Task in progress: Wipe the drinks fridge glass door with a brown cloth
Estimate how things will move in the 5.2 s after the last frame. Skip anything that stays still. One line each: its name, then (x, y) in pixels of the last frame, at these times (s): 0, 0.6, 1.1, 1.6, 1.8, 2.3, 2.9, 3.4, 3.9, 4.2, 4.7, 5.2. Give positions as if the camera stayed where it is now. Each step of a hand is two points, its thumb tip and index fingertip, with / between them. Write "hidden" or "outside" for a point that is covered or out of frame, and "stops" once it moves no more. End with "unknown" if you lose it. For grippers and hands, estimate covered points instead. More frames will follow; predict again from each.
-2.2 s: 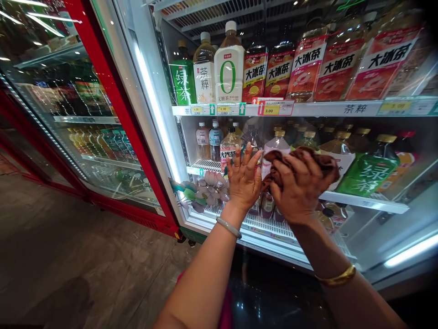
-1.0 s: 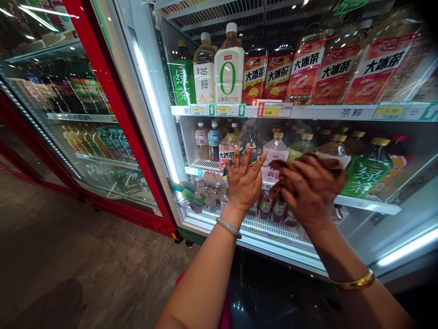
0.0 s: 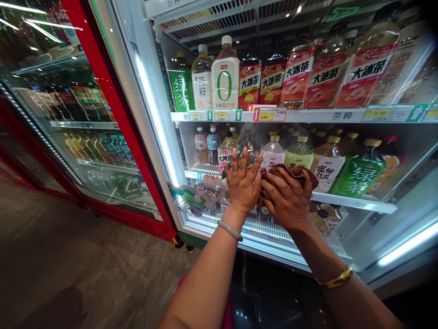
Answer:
brown cloth: (290, 182) (293, 182) (328, 172) (347, 180) (338, 184) (384, 178) (382, 181) outside outside (412, 142) outside outside
left hand: (256, 173)/(260, 155) (260, 177)/(260, 158) (273, 184)/(275, 164) (294, 188)/(298, 166) (303, 191)/(308, 168) (318, 195)/(322, 171) (322, 200)/(330, 175) (329, 206)/(343, 183) (333, 209)/(348, 186) (338, 202)/(349, 175) (327, 179)/(342, 151) (378, 139)/(426, 90)
right hand: (267, 192)/(262, 181) (269, 194)/(266, 182) (298, 183)/(302, 168) (313, 189)/(319, 174) (305, 196)/(306, 181) (356, 186)/(366, 167) (360, 188)/(385, 168) (419, 178)/outside (429, 180)/outside (383, 153)/(383, 134) outside outside

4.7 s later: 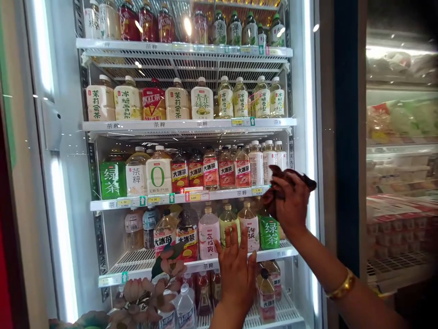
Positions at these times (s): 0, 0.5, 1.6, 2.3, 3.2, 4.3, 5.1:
brown cloth: (285, 188) (292, 182) (279, 143) (284, 146) (270, 160) (255, 160) (241, 174)
left hand: (246, 251)/(244, 229) (256, 219)/(259, 196) (290, 145)/(284, 138) (296, 157)/(295, 137) (272, 168)/(277, 158) (260, 168)/(266, 158) (238, 179)/(245, 169)
right hand: (276, 193)/(272, 183) (283, 182)/(277, 176) (294, 141)/(287, 125) (299, 136)/(293, 124) (283, 151)/(277, 135) (284, 152)/(279, 135) (250, 147)/(249, 126)

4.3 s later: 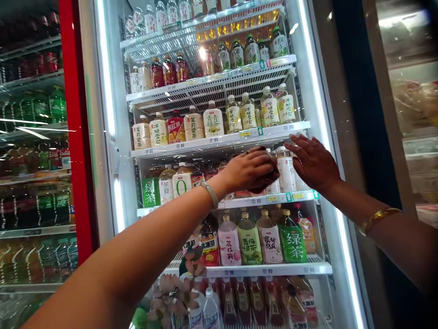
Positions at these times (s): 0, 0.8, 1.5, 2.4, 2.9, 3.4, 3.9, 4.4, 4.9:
brown cloth: (260, 170) (247, 184) (231, 158) (235, 170) (224, 166) (195, 162) (203, 169) (202, 174) (189, 169)
left hand: (266, 177)/(272, 167) (245, 189)/(251, 179) (239, 168)/(239, 154) (232, 170)/(232, 158) (224, 170)/(225, 157) (200, 170)/(198, 156) (206, 176)/(203, 162) (204, 179)/(201, 166) (193, 175)/(187, 163)
right hand: (292, 159)/(283, 143) (255, 158)/(251, 139) (255, 158)/(253, 139) (256, 159)/(253, 141) (255, 160)/(253, 142) (220, 170)/(219, 149) (221, 171)/(221, 152) (221, 171)/(220, 152) (215, 170)/(215, 153)

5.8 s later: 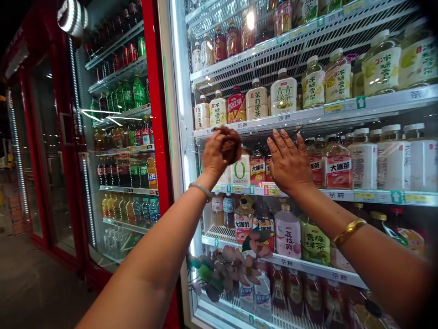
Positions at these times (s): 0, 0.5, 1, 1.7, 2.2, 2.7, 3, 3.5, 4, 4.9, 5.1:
brown cloth: (228, 145) (231, 152) (225, 160) (239, 173) (260, 173) (283, 216) (297, 249) (294, 249) (287, 253) (282, 246) (289, 245)
left hand: (231, 150)/(228, 140) (233, 156)/(233, 146) (226, 164)/(221, 156) (243, 178)/(236, 167) (265, 179)/(260, 166) (284, 226)/(291, 212) (299, 257)/(302, 244) (295, 253)/(291, 241) (291, 258)/(285, 248) (290, 257)/(283, 241) (294, 257)/(294, 243)
right hand: (269, 160)/(267, 138) (269, 160)/(266, 139) (269, 162)/(266, 140) (267, 162)/(265, 141) (272, 159)/(265, 142) (299, 201)/(291, 180) (315, 236)/(309, 215) (316, 242)/(312, 226) (317, 243)/(314, 226) (317, 249)/(315, 230) (319, 250)/(314, 231)

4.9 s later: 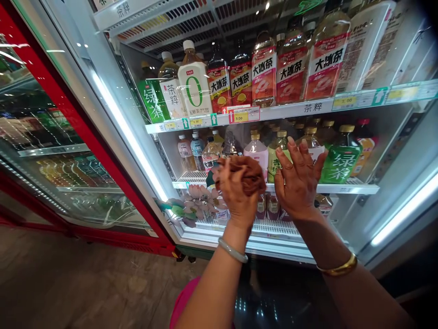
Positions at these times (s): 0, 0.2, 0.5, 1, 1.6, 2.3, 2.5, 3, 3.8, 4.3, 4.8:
brown cloth: (243, 175) (250, 172) (244, 173) (252, 175) (256, 180) (253, 180) (219, 171) (212, 170) (229, 179) (219, 180) (214, 171)
left hand: (251, 183)/(244, 169) (255, 182)/(255, 168) (252, 179)/(243, 165) (263, 181)/(253, 168) (266, 188)/(260, 175) (255, 189)/(253, 174) (231, 179)/(216, 164) (223, 178)/(211, 162) (237, 189)/(229, 174) (229, 184)/(215, 173) (225, 178)/(211, 166)
right hand: (278, 170)/(278, 149) (280, 170)/(277, 151) (281, 172)/(285, 151) (288, 168)/(300, 143) (289, 169)/(302, 145) (290, 169)/(300, 144) (290, 169)/(300, 144) (255, 180)/(258, 159) (257, 169)/(268, 145) stops

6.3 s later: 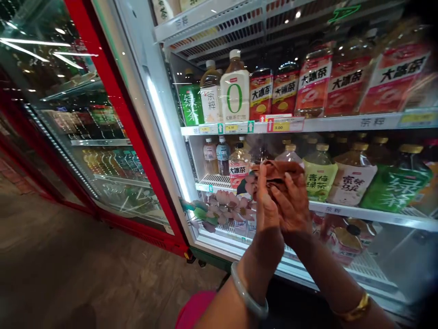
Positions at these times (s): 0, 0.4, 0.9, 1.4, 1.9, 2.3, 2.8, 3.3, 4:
brown cloth: (279, 176) (262, 165) (311, 157) (341, 177) (344, 208) (322, 170) (356, 163) (382, 183) (428, 180)
left hand: (264, 194)/(260, 167) (252, 185)/(244, 163) (279, 194)/(266, 165) (276, 191)/(264, 166) (275, 188)/(266, 166) (270, 186)/(265, 166) (268, 185)/(266, 167) (277, 187)/(274, 167) (334, 194)/(343, 170)
right hand: (275, 209)/(277, 188) (254, 187)/(247, 175) (293, 175)/(296, 156) (326, 190)/(332, 171) (319, 216)/(313, 208) (300, 191)/(298, 180) (325, 179)/(331, 167) (350, 191)/(355, 183) (380, 187)/(389, 180)

